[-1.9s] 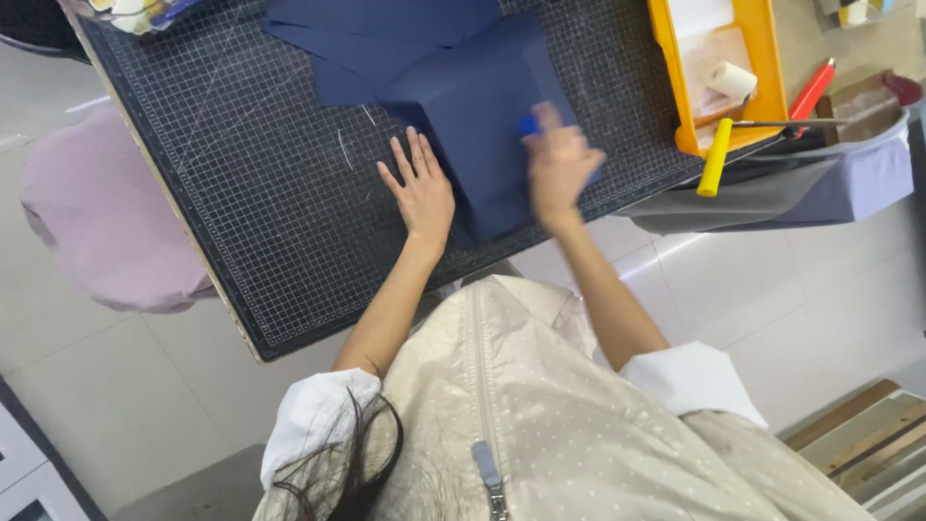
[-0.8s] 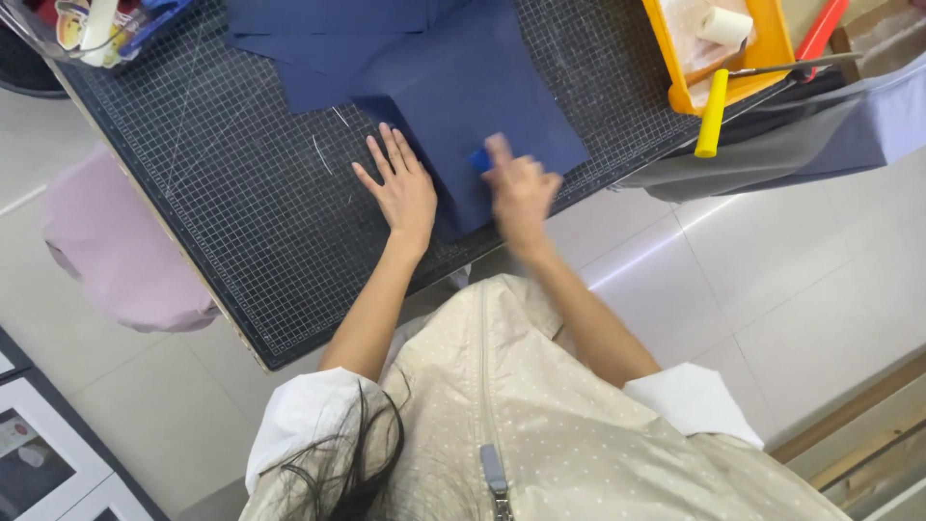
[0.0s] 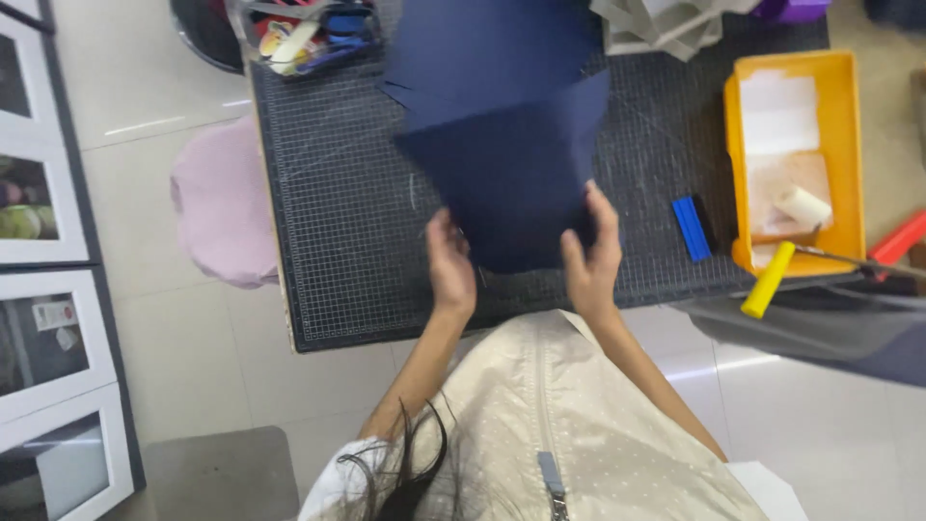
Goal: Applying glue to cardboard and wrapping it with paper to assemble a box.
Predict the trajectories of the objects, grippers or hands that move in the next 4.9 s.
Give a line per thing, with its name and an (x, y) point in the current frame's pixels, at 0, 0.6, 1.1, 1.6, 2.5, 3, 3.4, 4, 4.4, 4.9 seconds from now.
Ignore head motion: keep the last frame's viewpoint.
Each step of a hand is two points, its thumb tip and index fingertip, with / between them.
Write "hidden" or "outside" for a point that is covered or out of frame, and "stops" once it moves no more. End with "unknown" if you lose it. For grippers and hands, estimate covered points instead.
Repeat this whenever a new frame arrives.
cardboard box with navy paper glued on: (514, 177) (332, 189) (334, 182) stops
shallow beige cardboard box: hidden outside outside (798, 149) (716, 220) (592, 194) (560, 214) stops
navy paper sheet: (485, 43) (485, 43) (488, 47) (494, 53) (496, 213) (510, 228) (545, 217) stops
glue roller with yellow handle: (786, 249) (786, 249) (786, 249) (786, 249) (786, 249) (786, 249) (789, 233) (808, 136) (780, 116) (799, 182)
left hand: (434, 223)/(448, 206) (289, 238)/(264, 240) (422, 77)/(384, 66) (405, 102)/(397, 95) (374, 190)/(392, 193) (470, 162)/(474, 145) (470, 168)/(472, 138) (755, 266)/(760, 266) stops
right hand: (568, 232)/(591, 193) (550, 83)/(537, 74) outside (846, 249)/(842, 211) (758, 281)/(743, 249) (673, 233)/(654, 233) (726, 243)/(757, 240) (814, 175)/(831, 149) (785, 148)/(791, 124) (822, 207)/(822, 190)

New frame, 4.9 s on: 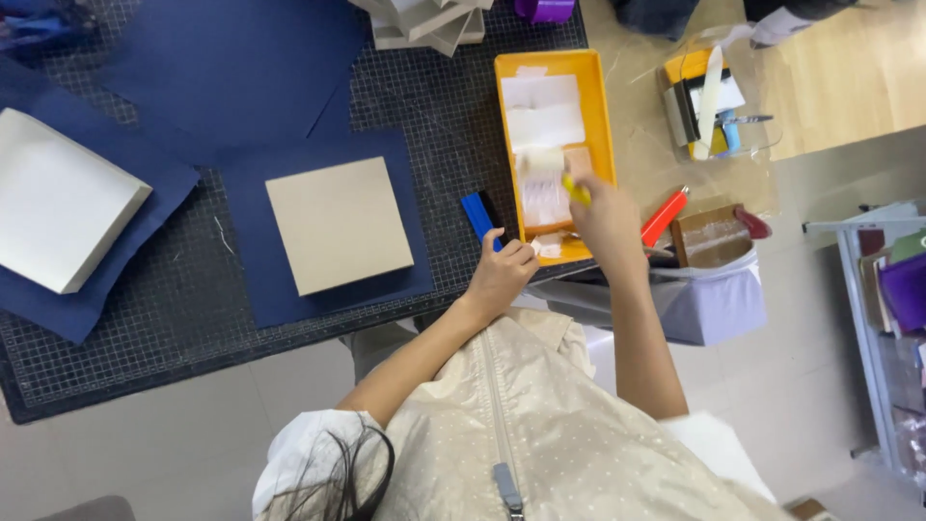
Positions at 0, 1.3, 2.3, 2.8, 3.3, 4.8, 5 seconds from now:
glue roller with yellow handle: (566, 181) (581, 183) (569, 168) (573, 221) (578, 160) (327, 211) (364, 247)
left hand: (533, 257)/(532, 264) (535, 262)/(532, 266) (534, 261)/(532, 263) (533, 261)/(532, 262) (533, 261)/(532, 262) (325, 292)/(289, 246) (321, 290)/(285, 245)
right hand: (576, 204)/(576, 188) (590, 206)/(593, 189) (577, 194)/(576, 175) (587, 241)/(581, 223) (586, 184)/(586, 163) (341, 241)/(338, 214) (375, 273)/(371, 253)

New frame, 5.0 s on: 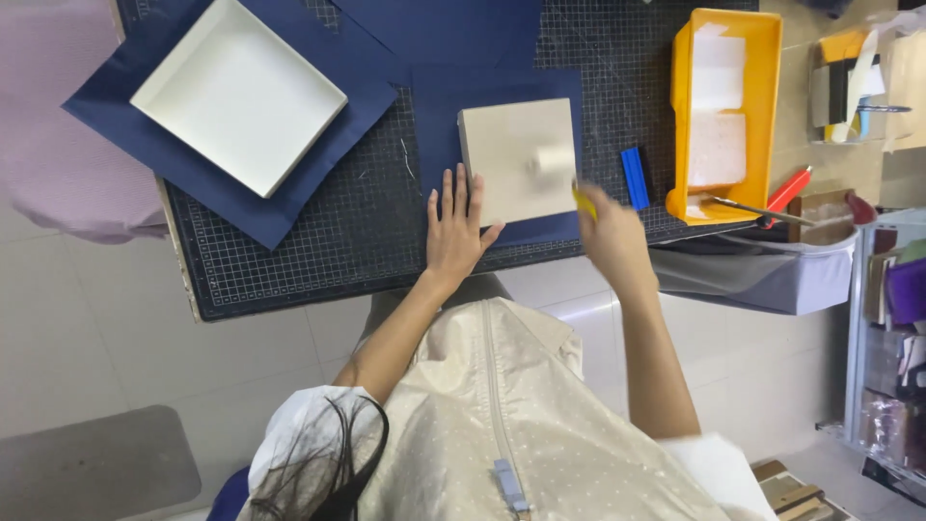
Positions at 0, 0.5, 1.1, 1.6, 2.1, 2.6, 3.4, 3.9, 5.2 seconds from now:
glue roller with yellow handle: (573, 185) (584, 128) (557, 196) (512, 137) (505, 209) (489, 136) (549, 91) (586, 126) (791, 127)
right hand: (579, 212)/(575, 192) (587, 154)/(584, 129) (561, 226)/(553, 206) (511, 172)/(507, 138) (509, 237)/(507, 210) (488, 170)/(487, 138) (572, 94)/(554, 88) (606, 130)/(594, 126) (821, 155)/(799, 133)

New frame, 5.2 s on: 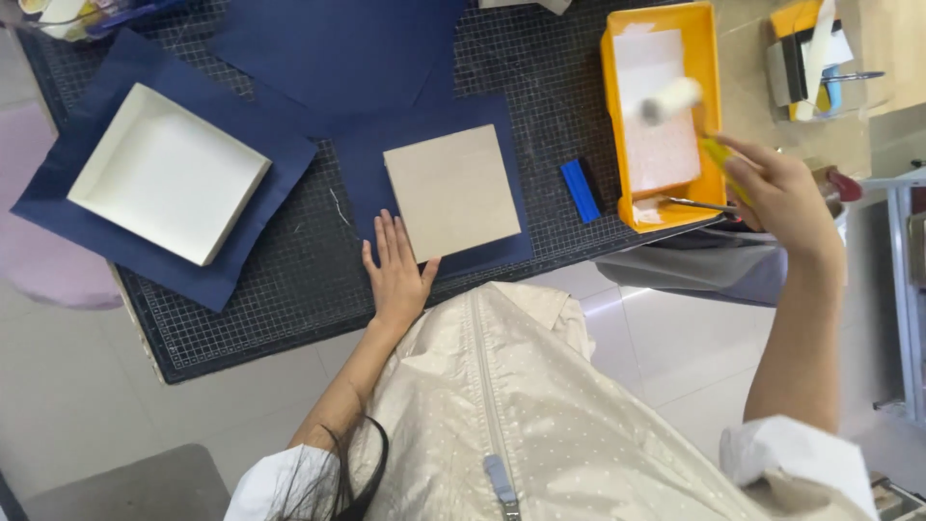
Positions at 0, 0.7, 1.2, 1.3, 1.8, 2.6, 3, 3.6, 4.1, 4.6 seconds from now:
glue roller with yellow handle: (700, 133) (666, 163) (654, 96) (665, 96) (696, 154) (702, 122) (672, 104) (668, 129) (723, 133) (703, 116)
right hand: (732, 160)/(712, 138) (675, 179)/(665, 167) (665, 105)/(657, 95) (688, 106)/(667, 98) (720, 165)/(700, 160) (708, 136)/(698, 129) (684, 116)/(675, 108) (681, 139)/(675, 130) (757, 144)/(728, 157) (731, 130)/(711, 122)

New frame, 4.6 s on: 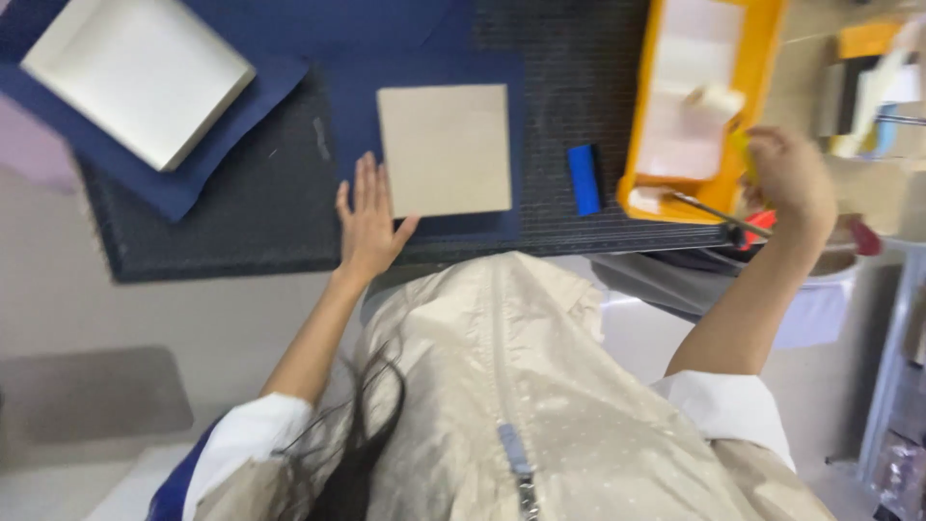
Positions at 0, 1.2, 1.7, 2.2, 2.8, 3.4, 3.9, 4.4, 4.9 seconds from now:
glue roller with yellow handle: (735, 127) (484, 203) (536, 199) (508, 231) (488, 138) (453, 186) (429, 217) (387, 130) (397, 202)
left hand: (420, 215)/(381, 166) (395, 131)/(415, 122) (397, 134)/(416, 119) (390, 230)/(405, 215) (387, 238)/(401, 215) (384, 240)/(400, 215) (384, 235)/(397, 215) (386, 232)/(399, 215) (335, 222)/(355, 198)
right hand: (760, 149)/(742, 136) (512, 218)/(489, 198) (568, 207)/(542, 193) (510, 270)/(511, 235) (488, 170)/(486, 139) (453, 226)/(449, 193) (429, 249)/(429, 218) (390, 161)/(390, 128) (399, 241)/(396, 207)

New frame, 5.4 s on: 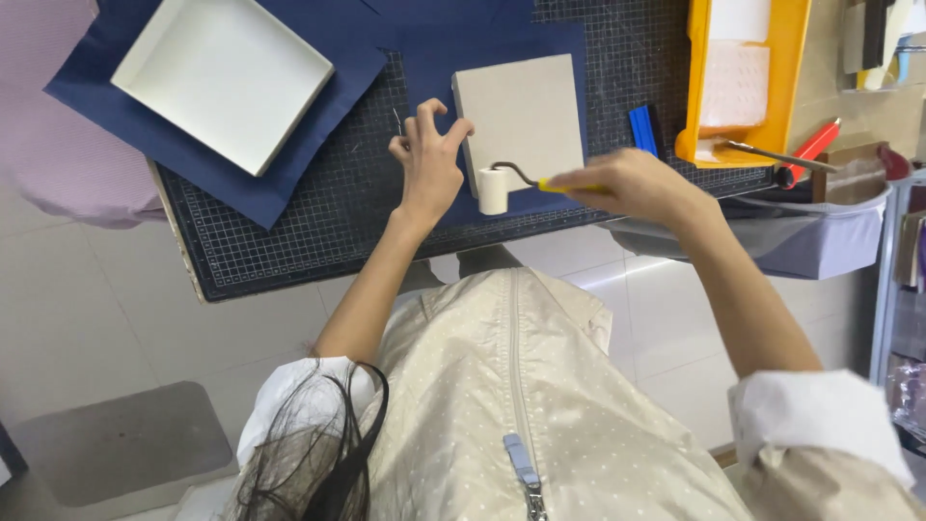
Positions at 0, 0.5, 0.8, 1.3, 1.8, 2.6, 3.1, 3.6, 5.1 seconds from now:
shallow beige cardboard box: (519, 124) (519, 124) (519, 124) (519, 124) (519, 124) (519, 124) (519, 124) (519, 124) (559, 56)
glue roller with yellow handle: (537, 185) (619, 112) (513, 66) (619, 41) (586, 150) (541, 197) (492, 121) (654, 171) (803, 142)
left hand: (434, 156)/(466, 139) (448, 177)/(476, 147) (461, 221)/(485, 182) (455, 226)/(489, 186) (462, 206)/(483, 187) (463, 205)/(476, 189) (458, 212)/(475, 198) (403, 214)/(415, 196) (492, 101)/(468, 92)
right hand: (571, 191)/(546, 183) (665, 117)/(633, 108) (545, 59)/(523, 55) (647, 58)/(629, 48) (593, 171)/(585, 149) (542, 223)/(533, 199) (493, 150)/(484, 126) (657, 206)/(663, 178) (658, 46)/(658, 61)

